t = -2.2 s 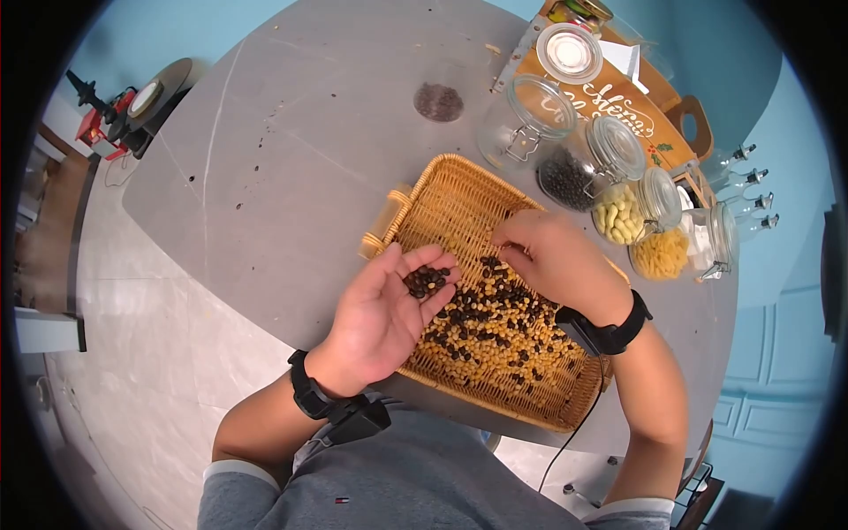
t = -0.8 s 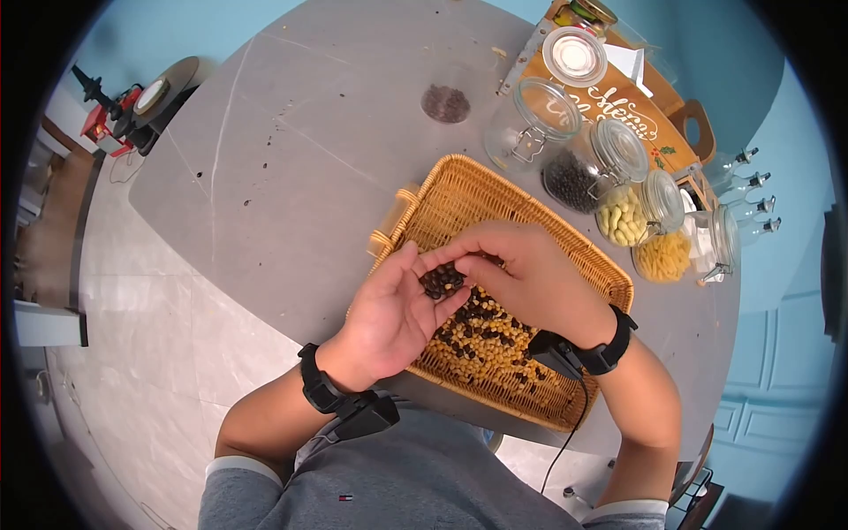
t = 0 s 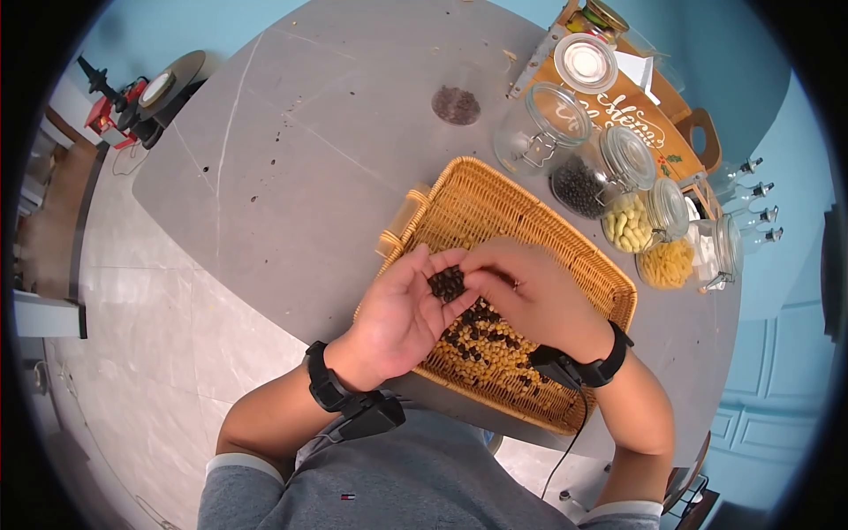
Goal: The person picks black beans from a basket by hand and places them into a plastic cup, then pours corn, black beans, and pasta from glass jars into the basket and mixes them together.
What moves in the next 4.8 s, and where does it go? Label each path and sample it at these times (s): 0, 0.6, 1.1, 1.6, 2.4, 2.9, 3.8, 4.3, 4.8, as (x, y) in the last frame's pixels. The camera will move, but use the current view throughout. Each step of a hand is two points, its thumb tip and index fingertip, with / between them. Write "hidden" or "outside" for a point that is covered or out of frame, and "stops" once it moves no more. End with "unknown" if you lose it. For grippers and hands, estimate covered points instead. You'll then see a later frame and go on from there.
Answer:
handful of black beans: (447, 284) (479, 263) (508, 298) (522, 37) hidden hidden hidden hidden hidden
left hand: (420, 242)/(466, 253) (443, 219)/(504, 235) (494, 285)/(530, 242) (397, 232)/(445, 241) (396, 231)/(445, 242) (406, 231)/(449, 244) (449, 237)/(485, 254) (443, 241)/(479, 257) (431, 245)/(473, 258)
right hand: (476, 284)/(472, 272) (541, 237)/(505, 238) (528, 262)/(512, 256) (524, 12)/(510, 16) (502, 130)/(497, 121) (540, 263)/(540, 255) (516, 273)/(514, 265) (510, 275)/(506, 264) (502, 278)/(504, 267)

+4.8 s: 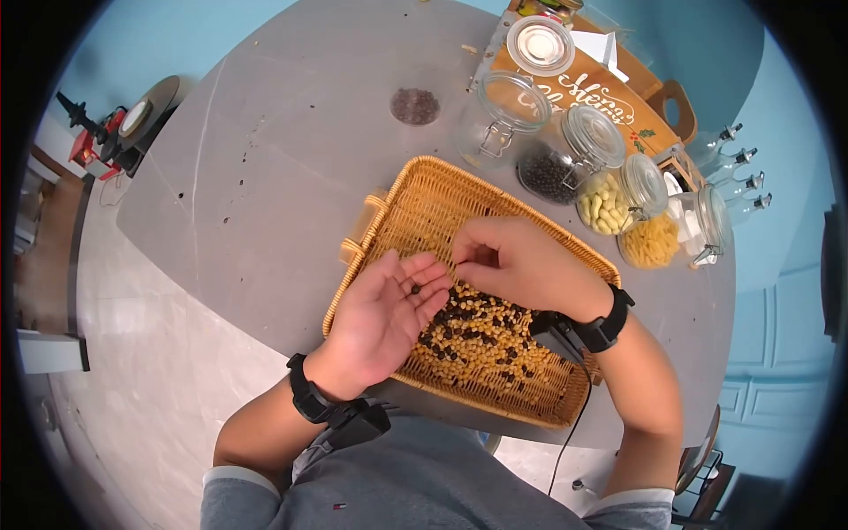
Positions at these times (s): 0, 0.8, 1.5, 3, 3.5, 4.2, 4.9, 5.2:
handful of black beans: (415, 288) (413, 288) (422, 289) (428, 294) stops
left hand: (388, 248)/(434, 257) (385, 252)/(430, 259) (395, 252)/(438, 260) (402, 253)/(448, 264) (403, 255)/(452, 266) stops
right hand: (464, 275)/(465, 263) (483, 275)/(476, 265) (482, 272)/(478, 263) (506, 276)/(500, 265) (504, 276)/(502, 270) (491, 271)/(483, 260) (484, 287)/(477, 274) (496, 285)/(492, 277)

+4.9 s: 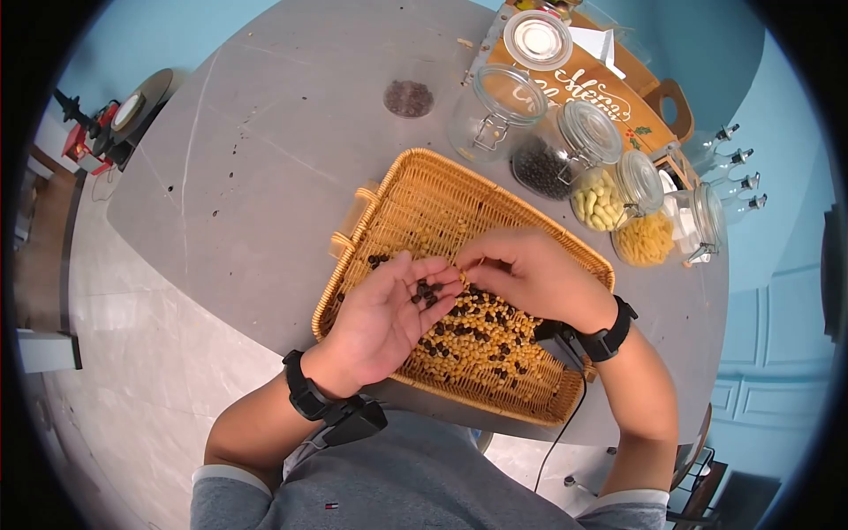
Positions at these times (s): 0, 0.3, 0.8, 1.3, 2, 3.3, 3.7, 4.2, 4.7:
right hand: (478, 282)/(471, 268) (490, 280)/(485, 272) (483, 279)/(476, 267) (477, 298)/(469, 279) (490, 290)/(485, 281) (504, 298)/(496, 275) (502, 287)/(495, 276) (466, 293)/(453, 281) (510, 295)/(510, 282)

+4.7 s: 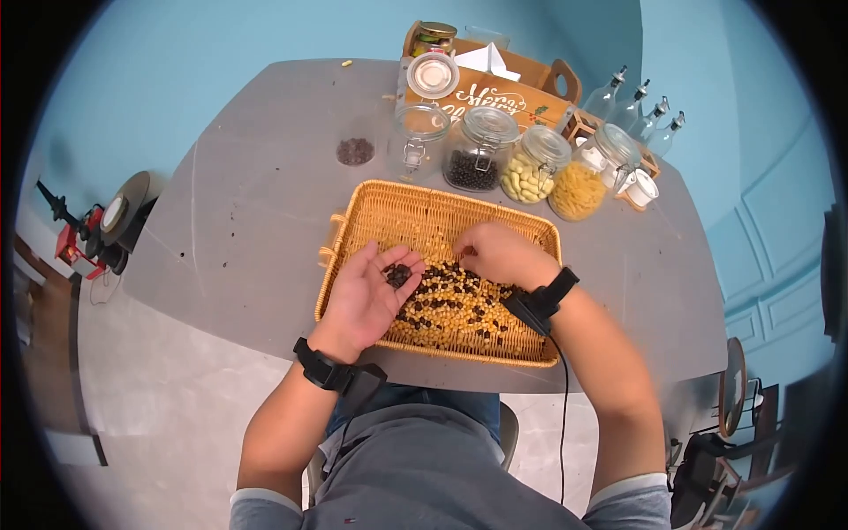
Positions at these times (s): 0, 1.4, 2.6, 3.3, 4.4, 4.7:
right hand: (465, 264)/(462, 256) (408, 255)/(393, 244) (422, 266)/(416, 255) (454, 265)/(454, 259) (451, 266)/(442, 256) (451, 253)/(444, 247)

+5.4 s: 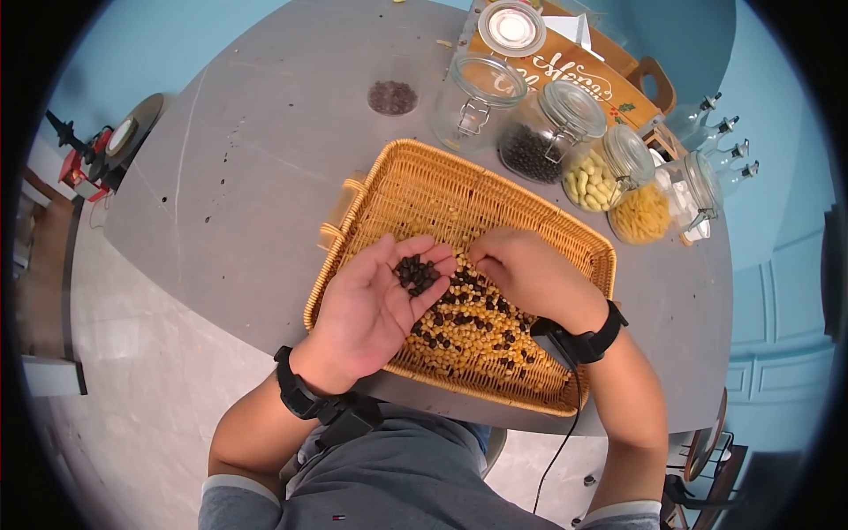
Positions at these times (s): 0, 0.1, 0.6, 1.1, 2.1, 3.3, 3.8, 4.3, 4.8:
handful of black beans: (416, 274) (416, 275) (412, 273) (409, 272) (409, 273) (403, 270) (404, 270) (407, 271) (397, 264)
left hand: (382, 234)/(434, 240) (382, 234)/(434, 240) (378, 235)/(428, 238) (374, 232)/(425, 239) (378, 231)/(424, 238) (369, 230)/(418, 235) (369, 230)/(418, 235) (371, 232)/(420, 236) (359, 230)/(411, 228)
right hand: (482, 270)/(477, 261) (482, 261)/(478, 253) (479, 275)/(472, 266) (476, 272)/(473, 261) (460, 256)/(455, 251) (466, 281)/(462, 274) (475, 284)/(469, 275) (473, 278)/(468, 269) (462, 271)/(456, 265)

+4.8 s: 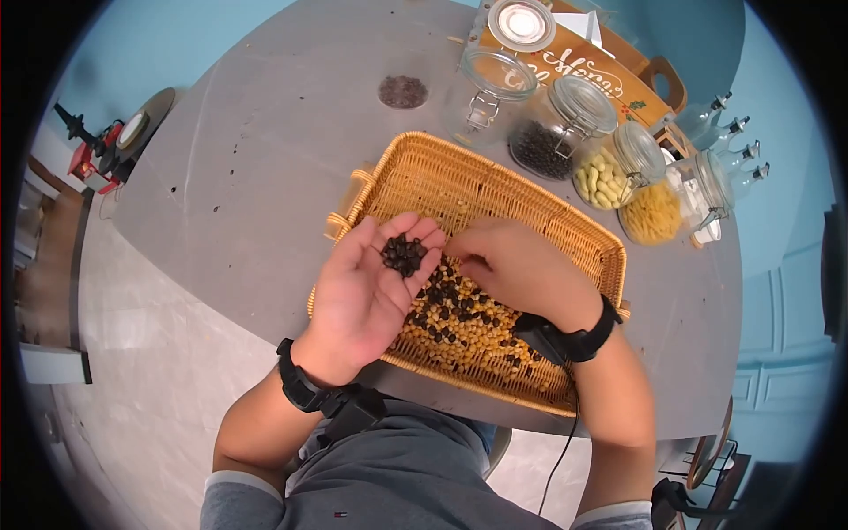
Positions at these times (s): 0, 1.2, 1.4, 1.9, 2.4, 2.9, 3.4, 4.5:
handful of black beans: (403, 254) (404, 254) (403, 254) (400, 253) (402, 255) (397, 252) (408, 233) (462, 251)
right hand: (469, 264)/(463, 258) (467, 237)/(458, 227) (459, 267)/(457, 260) (459, 267)/(450, 263) (472, 237)/(470, 233) (469, 241)/(470, 236) (496, 189)/(471, 194) (481, 217)/(449, 198)

